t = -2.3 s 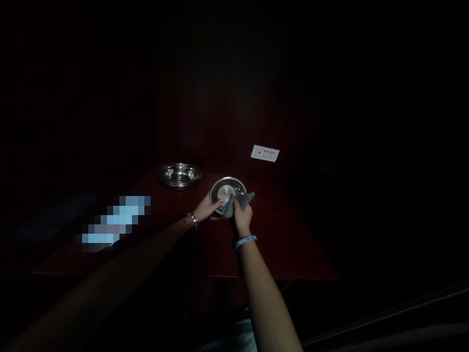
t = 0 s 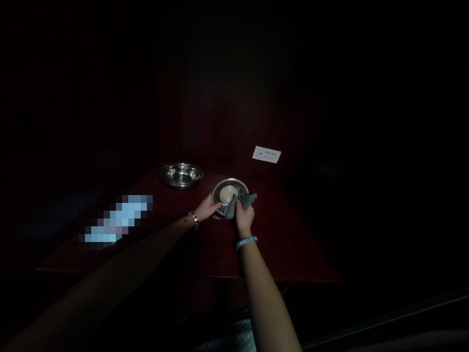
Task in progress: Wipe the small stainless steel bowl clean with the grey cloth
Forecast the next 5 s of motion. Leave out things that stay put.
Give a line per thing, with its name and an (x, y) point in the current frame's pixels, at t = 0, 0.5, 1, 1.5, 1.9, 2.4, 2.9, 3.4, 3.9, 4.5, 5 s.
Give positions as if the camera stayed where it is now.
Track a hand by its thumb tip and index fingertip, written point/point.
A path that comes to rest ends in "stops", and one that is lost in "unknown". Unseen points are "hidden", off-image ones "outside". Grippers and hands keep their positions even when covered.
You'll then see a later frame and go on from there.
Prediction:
left hand: (223, 203)/(223, 189) (218, 201)/(222, 189) (227, 205)/(222, 187) (220, 198)/(223, 187) (225, 201)/(221, 185) (223, 203)/(224, 188) (225, 201)/(221, 182) (224, 201)/(223, 186) (217, 193)/(221, 185) (226, 201)/(222, 186) (222, 197)/(219, 184)

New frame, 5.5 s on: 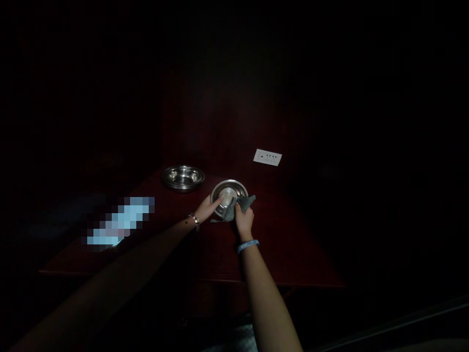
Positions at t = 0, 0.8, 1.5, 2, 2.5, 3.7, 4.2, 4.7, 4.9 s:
grey cloth: (236, 206) (236, 207) (236, 207) (234, 208) (234, 208) (236, 208) (251, 201) stops
left hand: (224, 195)/(224, 191) (223, 202)/(223, 193) (224, 205)/(224, 195) (220, 198)/(223, 196) (220, 203)/(222, 197) (220, 204)/(224, 201) unknown
right hand: (237, 203)/(235, 204) (237, 202)/(235, 203) (237, 203)/(234, 205) (234, 203)/(232, 205) (235, 203)/(233, 205) (237, 202)/(236, 203) (252, 196)/(250, 195) unknown

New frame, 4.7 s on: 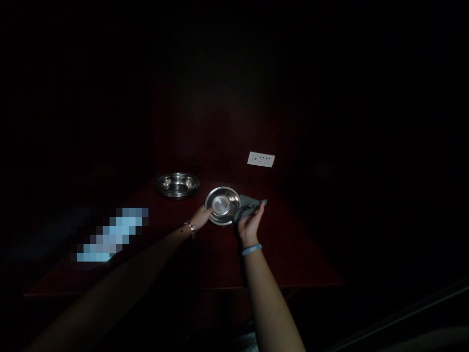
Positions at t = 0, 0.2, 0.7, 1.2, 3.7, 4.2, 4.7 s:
small stainless steel bowl: (222, 205) (222, 205) (221, 204) (221, 204) (219, 198) (222, 199) (218, 195)
grey cloth: (248, 206) (248, 206) (229, 202) (228, 202) (225, 204) (222, 211) (228, 208)
left hand: (215, 207)/(218, 206) (215, 207)/(218, 206) (215, 201)/(218, 201) (212, 196)/(217, 197) (207, 192)/(212, 189) (210, 194)/(214, 191) (207, 192)/(208, 189)

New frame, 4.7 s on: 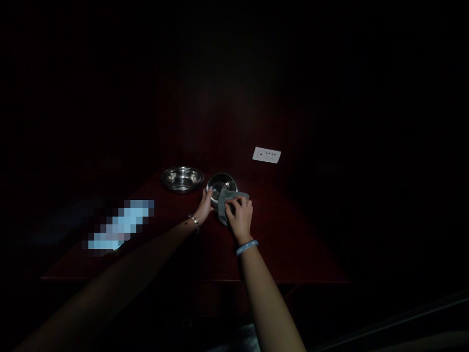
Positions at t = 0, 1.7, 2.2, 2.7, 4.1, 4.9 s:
small stainless steel bowl: (222, 190) (228, 194) stops
left hand: (211, 187)/(212, 184) (219, 192)/(220, 187) (225, 197)/(225, 196) (222, 192)/(222, 188) (225, 200)/(223, 189) (220, 197)/(220, 191)
right hand: (227, 204)/(227, 202) (232, 199)/(236, 195) (237, 199)/(243, 193) (228, 200)/(228, 202) (236, 199)/(236, 199) (235, 197)/(236, 196)

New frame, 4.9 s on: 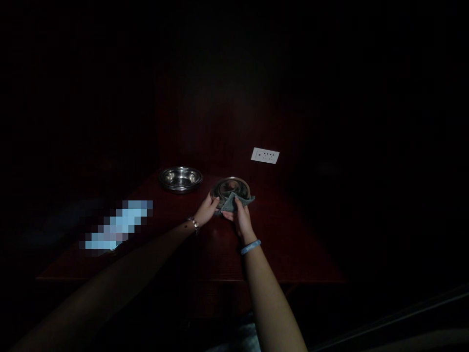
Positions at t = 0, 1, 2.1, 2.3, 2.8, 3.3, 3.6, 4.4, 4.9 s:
right hand: (235, 197)/(235, 196) (229, 200)/(228, 202) (232, 197)/(231, 200) (231, 198)/(230, 203) (230, 200)/(230, 208) stops

